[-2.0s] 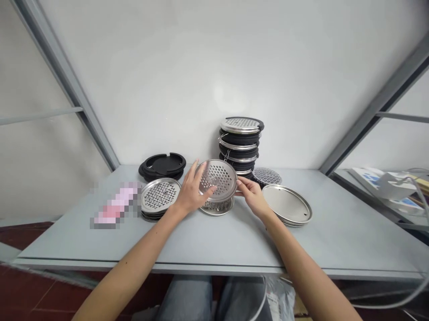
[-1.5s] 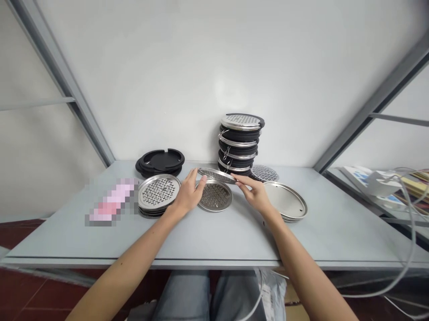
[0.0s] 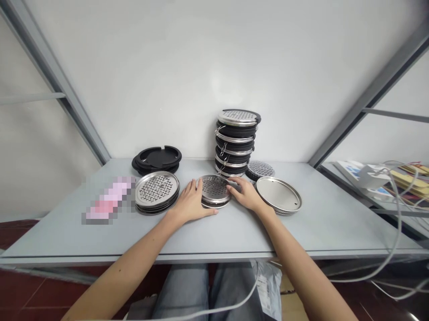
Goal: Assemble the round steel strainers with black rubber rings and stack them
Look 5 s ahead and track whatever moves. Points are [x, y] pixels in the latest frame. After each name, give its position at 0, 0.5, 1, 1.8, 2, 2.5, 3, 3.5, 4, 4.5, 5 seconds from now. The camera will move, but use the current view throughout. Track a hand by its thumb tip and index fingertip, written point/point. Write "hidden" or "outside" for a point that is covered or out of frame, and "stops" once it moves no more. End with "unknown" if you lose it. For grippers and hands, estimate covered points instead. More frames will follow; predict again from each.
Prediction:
perforated steel strainer lid: [214, 187] [214, 189] [214, 189] [216, 189] [216, 189] [219, 183] [219, 180] [221, 177] [222, 177] [221, 184] [219, 185]
steel tray with perforated insert: [214, 195] hidden hidden hidden hidden hidden [219, 183] [221, 181] [222, 180] [221, 188] hidden
left hand: [217, 212]/[203, 179] [214, 206]/[203, 178] [214, 207]/[204, 183] [215, 207]/[206, 186] [210, 205]/[207, 186] [210, 195]/[211, 183] [210, 189]/[210, 178] [207, 183]/[211, 175] [209, 186]/[207, 168] [209, 190]/[216, 183] [218, 201]/[215, 183]
right hand: [228, 186]/[226, 180] [226, 187]/[225, 180] [227, 189]/[224, 183] [228, 185]/[226, 182] [228, 187]/[226, 182] [234, 178]/[228, 178] [233, 182]/[229, 175] [228, 183]/[229, 172] [233, 183]/[233, 176] [225, 190]/[224, 176] [228, 186]/[223, 180]

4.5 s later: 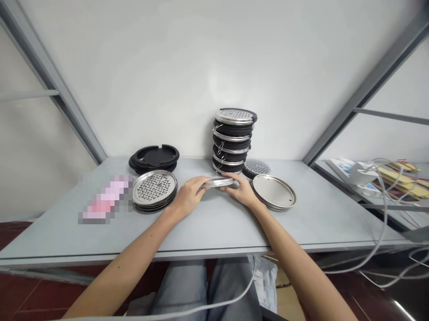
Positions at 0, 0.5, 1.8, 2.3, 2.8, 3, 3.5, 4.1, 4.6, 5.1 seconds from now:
perforated steel strainer lid: [219, 182] [216, 183] [212, 188] [214, 188] [217, 189] [217, 189] [217, 189] [223, 190] [225, 193] [227, 188]
black rubber ring holder: [156, 155] [156, 155] [156, 155] [156, 155] [156, 155] [157, 156] [177, 152] [195, 192] [200, 190] [199, 190]
left hand: [207, 188]/[213, 181] [215, 199]/[213, 181] [214, 203]/[208, 183] [214, 202]/[209, 183] [185, 158]/[180, 152] [177, 161]/[173, 158] [182, 163]/[180, 163] [171, 186]/[181, 195] [193, 202]/[199, 192] [190, 209]/[197, 202]
right hand: [222, 188]/[222, 175] [225, 184]/[221, 178] [222, 187]/[217, 182] [224, 187]/[220, 185] [228, 184]/[225, 185] [228, 184]/[225, 184] [227, 185]/[225, 184] [233, 184]/[225, 182] [220, 206]/[218, 185] [225, 197]/[221, 186]

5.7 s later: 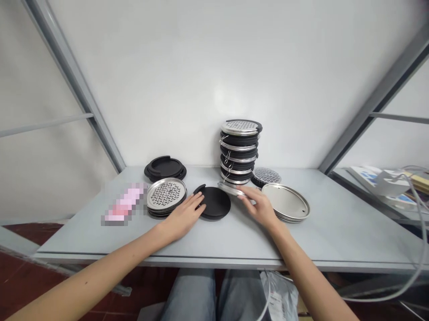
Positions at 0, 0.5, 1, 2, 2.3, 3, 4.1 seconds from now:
perforated steel strainer lid: [232, 189] [228, 194] [219, 195] [222, 199] [221, 199] [226, 204] [225, 199]
black rubber ring holder: [212, 202] [208, 196] [211, 197] [216, 202] [215, 201] [221, 206] [222, 203]
left hand: [193, 214]/[206, 207] [217, 217]/[212, 189] [214, 215]/[212, 195] [214, 218]/[212, 191] [216, 218]/[209, 187] [216, 223]/[213, 190] [216, 211]/[215, 191]
right hand: [240, 198]/[235, 189] [230, 212]/[223, 205] [233, 201]/[230, 191] [231, 211]/[229, 190] [231, 215]/[231, 188] [235, 221]/[233, 193] [235, 215]/[234, 192]

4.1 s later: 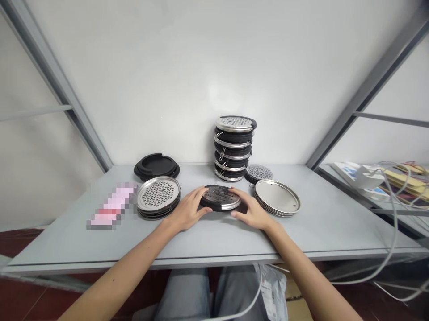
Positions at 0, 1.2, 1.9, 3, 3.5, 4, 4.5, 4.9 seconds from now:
perforated steel strainer lid: [221, 196] [220, 194] [222, 193] [225, 193] [218, 190] [204, 188] [200, 169] [201, 169]
black rubber ring holder: [218, 202] [217, 199] [219, 197] [222, 196] [218, 197] [203, 191] [198, 172] [199, 172]
left hand: [212, 209]/[210, 188] [213, 212]/[219, 196] [212, 209]/[216, 194] [206, 201]/[210, 191] [200, 202]/[210, 193] [203, 205]/[210, 197] [198, 181]/[204, 182] [209, 196]/[212, 184]
right hand: [231, 212]/[229, 189] [233, 202]/[230, 187] [236, 200]/[236, 183] [243, 195]/[241, 183] [238, 199]/[233, 189] [231, 203]/[226, 195] [232, 202]/[227, 199] [232, 203]/[227, 201]

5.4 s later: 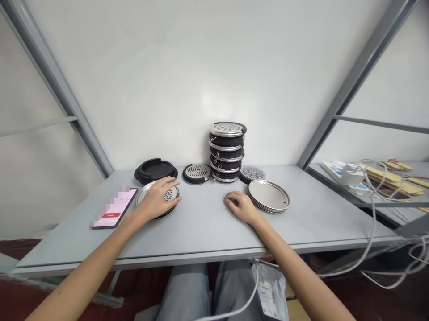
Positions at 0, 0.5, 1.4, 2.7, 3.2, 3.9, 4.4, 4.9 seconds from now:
plain round steel tray: [269, 193] [269, 195] [264, 189] [218, 197] stops
left hand: [178, 196]/[177, 182] [194, 213]/[202, 203] [207, 204]/[210, 203] unknown
right hand: [228, 200]/[224, 200] [240, 193]/[237, 188] [260, 188]/[261, 185] [225, 209]/[221, 208] [225, 210]/[222, 208] [239, 182]/[237, 179] [249, 176]/[249, 174] [254, 170]/[255, 169]

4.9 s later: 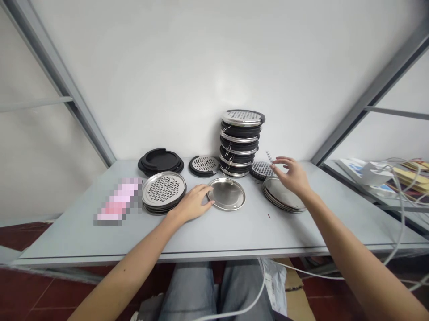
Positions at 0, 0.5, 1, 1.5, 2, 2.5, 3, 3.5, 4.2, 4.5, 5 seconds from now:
thin perforated steel disc: [271, 160] [228, 200] [225, 193] [224, 195] [223, 194] [223, 194] [223, 200] [225, 200] stops
left hand: [213, 201]/[216, 190] [211, 200]/[211, 203] [213, 202]/[214, 187] [212, 202]/[215, 194] [213, 201]/[215, 191] [219, 213]/[214, 190] [221, 224]/[220, 185] [222, 221]/[220, 185] [222, 220]/[219, 183] [222, 219]/[213, 182] [222, 217]/[214, 182]
right hand: [271, 165]/[271, 163] [241, 213]/[235, 212] [239, 200]/[232, 196] [238, 204]/[231, 200] [236, 202]/[229, 199] [236, 206]/[230, 202] [237, 209]/[231, 206] [237, 203]/[232, 200] [237, 195]/[233, 195] [235, 193]/[233, 194] [239, 192]/[236, 194]

